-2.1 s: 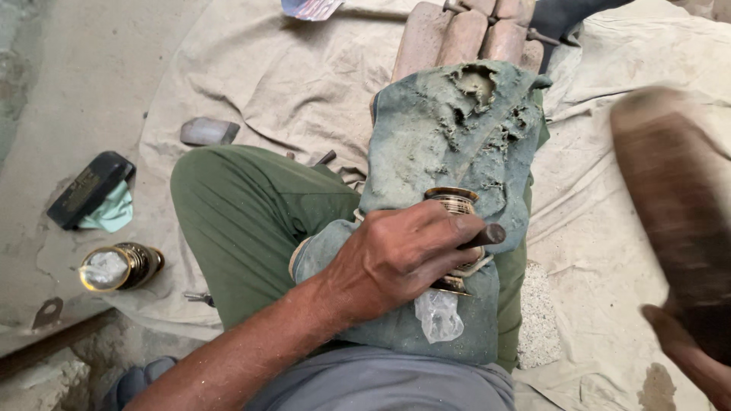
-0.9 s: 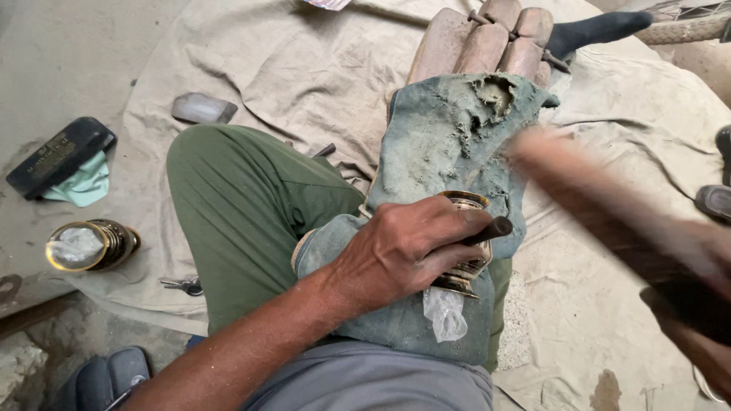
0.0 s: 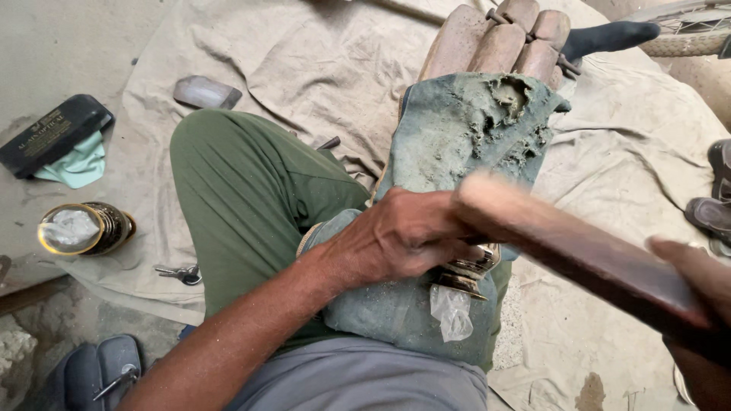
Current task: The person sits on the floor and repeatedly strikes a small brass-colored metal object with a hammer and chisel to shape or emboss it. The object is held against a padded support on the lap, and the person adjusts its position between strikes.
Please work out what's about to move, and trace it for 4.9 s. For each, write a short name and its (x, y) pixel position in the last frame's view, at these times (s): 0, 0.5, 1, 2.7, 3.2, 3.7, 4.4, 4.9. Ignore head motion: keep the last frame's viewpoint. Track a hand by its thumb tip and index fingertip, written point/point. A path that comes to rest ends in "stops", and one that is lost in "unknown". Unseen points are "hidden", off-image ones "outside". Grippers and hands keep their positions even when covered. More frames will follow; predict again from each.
wooden mallet stick: (594, 260) (567, 238) (581, 271) (455, 262) hidden hidden (511, 288) (533, 306)
metal chisel: (464, 235) (447, 235) (448, 257) (288, 188) (289, 165) (385, 178) (535, 236) (546, 260)
left hand: (479, 255)/(502, 221) (462, 256)/(454, 232) (447, 258)/(447, 240) (287, 194)/(284, 150) (291, 157)/(303, 147) (393, 194)/(390, 186) (519, 262)/(552, 229) (521, 268)/(566, 251)
right hand: (643, 307)/(654, 290) (635, 296)/(646, 273) (622, 299)/(645, 271) (455, 267)/(459, 247) unknown

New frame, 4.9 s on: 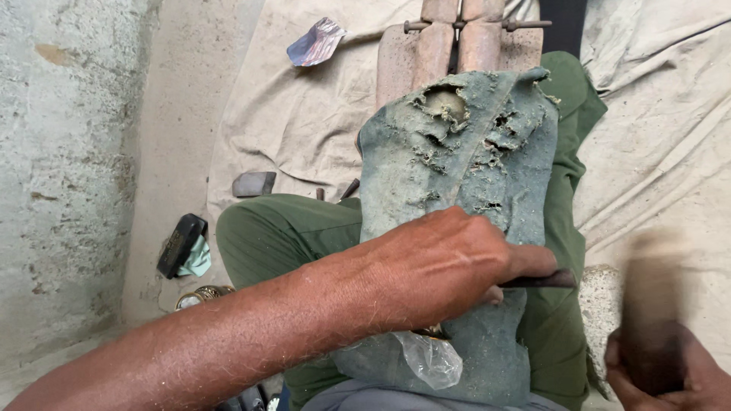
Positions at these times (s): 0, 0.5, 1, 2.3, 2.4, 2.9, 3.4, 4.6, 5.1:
wooden mallet stick: (652, 311) (692, 373) (721, 338) outside (725, 268) outside (726, 268) outside outside
metal chisel: (537, 280) (542, 287) (530, 274) (518, 269) (517, 268) (505, 262) (507, 259) (477, 253) (484, 248)
left hand: (503, 296)/(564, 262) (480, 279)/(546, 266) (497, 304)/(546, 258) (491, 300)/(538, 244) (484, 299)/(532, 244) (482, 297)/(520, 244) (479, 295)/(519, 241) (465, 291)/(481, 237) (462, 287)/(483, 235)
right hand: (599, 362)/(624, 350) (633, 361)/(639, 347) (642, 358)/(659, 328) (677, 340)/(701, 320) (682, 335)/(706, 308) (709, 339)/(727, 313) (722, 328)/outside outside outside

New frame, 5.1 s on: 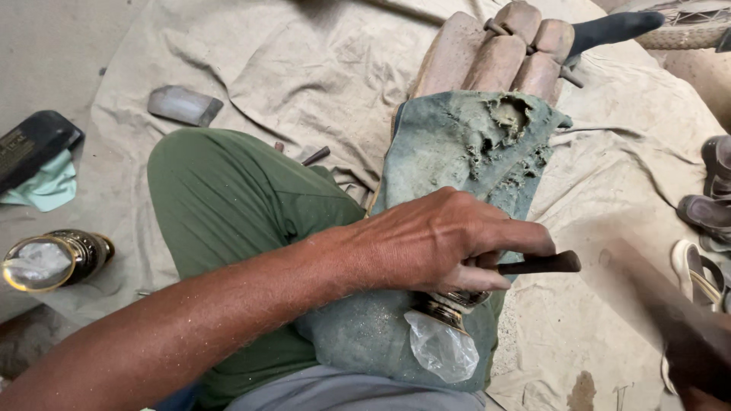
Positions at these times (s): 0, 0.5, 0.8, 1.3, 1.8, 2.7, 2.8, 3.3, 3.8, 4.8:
wooden mallet stick: (662, 303) (710, 276) hidden hidden hidden (674, 272) outside outside (570, 287) (560, 323)
metal chisel: (537, 265) (529, 263) (525, 257) (518, 252) (513, 248) (494, 246) (489, 243) (482, 236) (403, 203) (531, 297)
left hand: (499, 294)/(540, 254) (504, 292)/(540, 245) (494, 287)/(534, 244) (494, 283)/(533, 236) (487, 279)/(520, 229) (475, 278)/(506, 232) (472, 274)/(500, 225) (465, 272)/(488, 228) (414, 238)/(406, 195) (503, 314)/(539, 291)
right hand: (640, 349)/(666, 328) (650, 350)/(674, 326) (656, 347)/(681, 322) (670, 343)/(695, 315) (678, 344)/(701, 315) (683, 330)/(705, 297) (683, 332)/(706, 299) (685, 332)/(709, 298) (533, 319)/(551, 303) (492, 363)/(510, 352)

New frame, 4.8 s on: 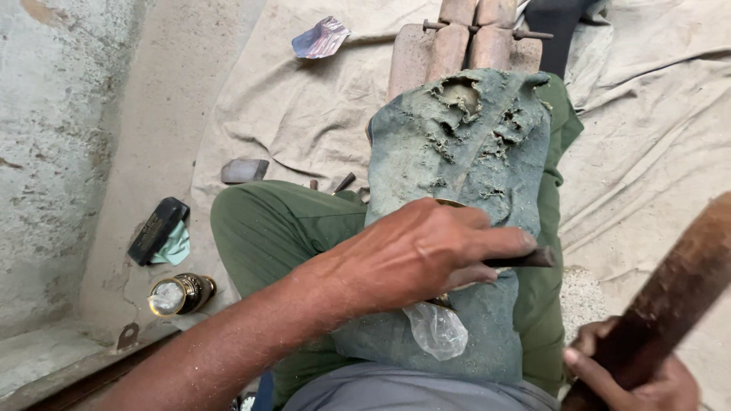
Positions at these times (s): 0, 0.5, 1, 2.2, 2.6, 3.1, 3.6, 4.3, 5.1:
wooden mallet stick: (662, 303) (658, 308) (727, 346) outside outside outside (706, 251) outside (684, 212)
metal chisel: (520, 259) (533, 270) (523, 267) (498, 246) (482, 257) (484, 232) (458, 244) (458, 217) (429, 237)
left hand: (493, 283)/(527, 251) (494, 263)/(549, 258) (486, 281)/(514, 255) (480, 268)/(500, 237) (465, 275)/(477, 243) (469, 261)/(494, 218) (455, 271)/(459, 239) (453, 255)/(469, 202) (437, 266)/(436, 228)
right hand: (577, 362)/(598, 348) (604, 352)/(638, 348) (643, 364)/(672, 345) (670, 334)/(690, 312) outside (711, 327)/outside outside outside outside

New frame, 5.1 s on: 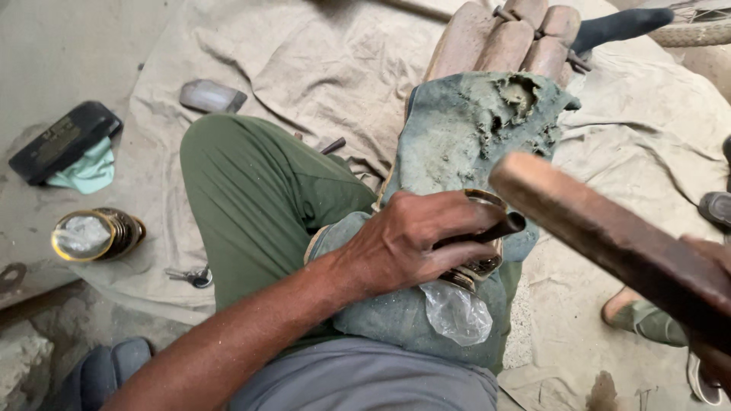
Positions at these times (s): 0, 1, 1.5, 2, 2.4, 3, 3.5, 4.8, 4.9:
wooden mallet stick: (617, 245) (646, 211) (606, 218) (602, 252) (510, 300) (516, 284) (521, 281) (509, 286) (554, 294)
metal chisel: (495, 231) (488, 209) (470, 218) (464, 239) (403, 242) (448, 276) (338, 228) (516, 226) (532, 225)
small brass vase: (476, 245) (476, 245) (476, 245) (476, 245) (476, 245) (510, 248) (589, 272) stops
left hand: (495, 259)/(507, 225) (482, 242)/(491, 197) (472, 248)/(473, 212) (471, 259)/(473, 232) (424, 267)/(413, 247) (440, 287)/(444, 272) (355, 245)/(346, 229) (517, 258)/(527, 215) (522, 258)/(544, 215)
right hand: (650, 318)/(665, 286) (657, 302)/(671, 263) (656, 297)/(673, 252) (643, 301)/(667, 249) (506, 328)/(526, 302) (449, 302)/(456, 284) (499, 292)/(508, 281) (495, 327)/(507, 305) (499, 332)/(524, 309)

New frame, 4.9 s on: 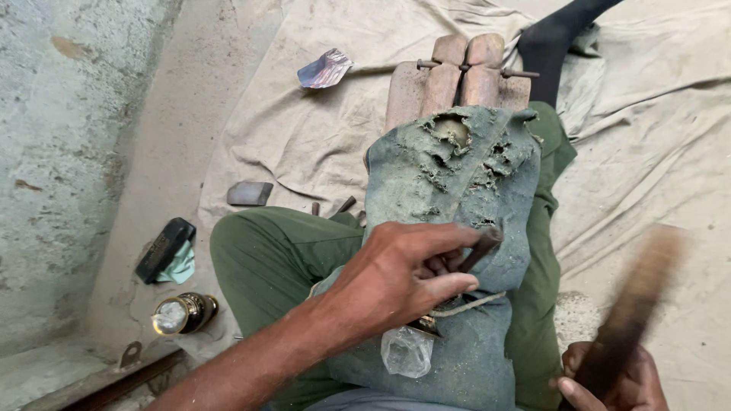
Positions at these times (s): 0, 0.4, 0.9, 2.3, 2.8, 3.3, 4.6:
wooden mallet stick: (626, 317) (605, 312) (654, 315) (580, 303) hidden hidden (611, 282)
metal chisel: (477, 252) (511, 265) (513, 273) (501, 271) (501, 261) (474, 237) (508, 265)
left hand: (473, 290)/(489, 239) (486, 299)/(521, 255) (477, 289)/(519, 264) (475, 300)/(517, 263) (476, 266)/(502, 246) (470, 270)/(493, 229) (481, 296)/(512, 253)
right hand: (566, 373)/(595, 341) (567, 369)/(580, 344) (574, 352)/(588, 319) (571, 345)/(591, 309) unknown

